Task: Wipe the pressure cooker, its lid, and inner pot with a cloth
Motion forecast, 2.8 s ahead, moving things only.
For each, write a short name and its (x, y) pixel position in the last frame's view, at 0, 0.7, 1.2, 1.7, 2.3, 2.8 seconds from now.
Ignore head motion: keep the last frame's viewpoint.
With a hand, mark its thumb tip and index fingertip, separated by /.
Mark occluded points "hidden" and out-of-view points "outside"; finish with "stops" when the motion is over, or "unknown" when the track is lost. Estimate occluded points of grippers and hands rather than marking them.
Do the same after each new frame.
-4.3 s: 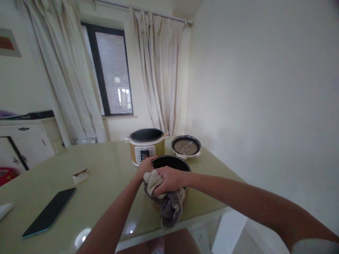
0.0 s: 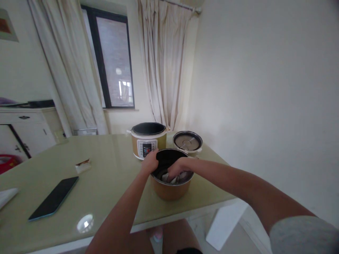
grey and beige cloth: (174, 177) (169, 172) (162, 171) (162, 184) (155, 182) (168, 182)
copper-colored inner pot with black lining: (172, 174) (174, 176) (171, 176) (167, 177) stops
left hand: (154, 160)/(158, 149) (150, 147)/(160, 150) (150, 144)/(157, 148) (155, 158)/(160, 153) (151, 156)/(156, 151) (152, 156)/(156, 150)
right hand: (163, 181)/(166, 178) (160, 170)/(159, 169) (159, 174)/(158, 171) (169, 198)/(162, 189) (154, 193)/(150, 183) (169, 191)/(163, 182)

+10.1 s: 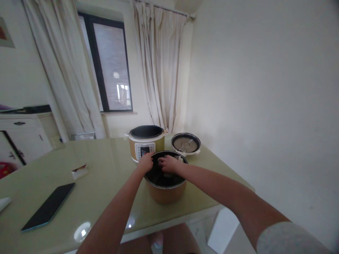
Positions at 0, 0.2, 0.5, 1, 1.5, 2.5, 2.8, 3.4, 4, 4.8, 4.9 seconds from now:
grey and beige cloth: (173, 170) (176, 180) (165, 184) (169, 181) (173, 179) (168, 186) (164, 184) (164, 182) (157, 181) (159, 176) (151, 181)
copper-colored inner pot with black lining: (166, 177) (169, 178) (170, 182) (169, 180) (169, 181) (169, 180) (169, 181) (167, 180) (157, 178) (153, 177) (152, 179)
left hand: (151, 159)/(155, 153) (153, 159)/(157, 153) (156, 159)/(160, 154) (156, 159)/(160, 154) (155, 159)/(160, 154) (169, 193)/(177, 179) (168, 184)/(171, 170) (162, 183)/(168, 176) (155, 186)/(160, 186) (169, 171)/(170, 171) (156, 186)/(161, 188)
right hand: (165, 171)/(163, 172) (174, 180)/(173, 179) (158, 178)/(155, 179) unknown

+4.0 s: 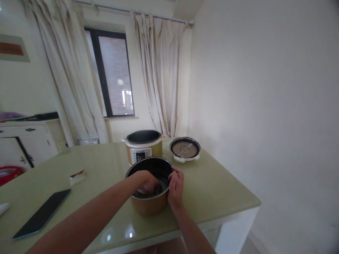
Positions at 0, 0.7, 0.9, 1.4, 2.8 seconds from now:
grey and beige cloth: (153, 189) (153, 184) (145, 189) (146, 177) hidden
left hand: (149, 195)/(155, 194) (164, 178)/(165, 178) (149, 195)/(155, 197) (145, 175)/(153, 168) unknown
right hand: (174, 177)/(168, 181) (166, 179)/(160, 177) (166, 178)/(162, 182) (160, 180)/(160, 184) (159, 183)/(160, 190)

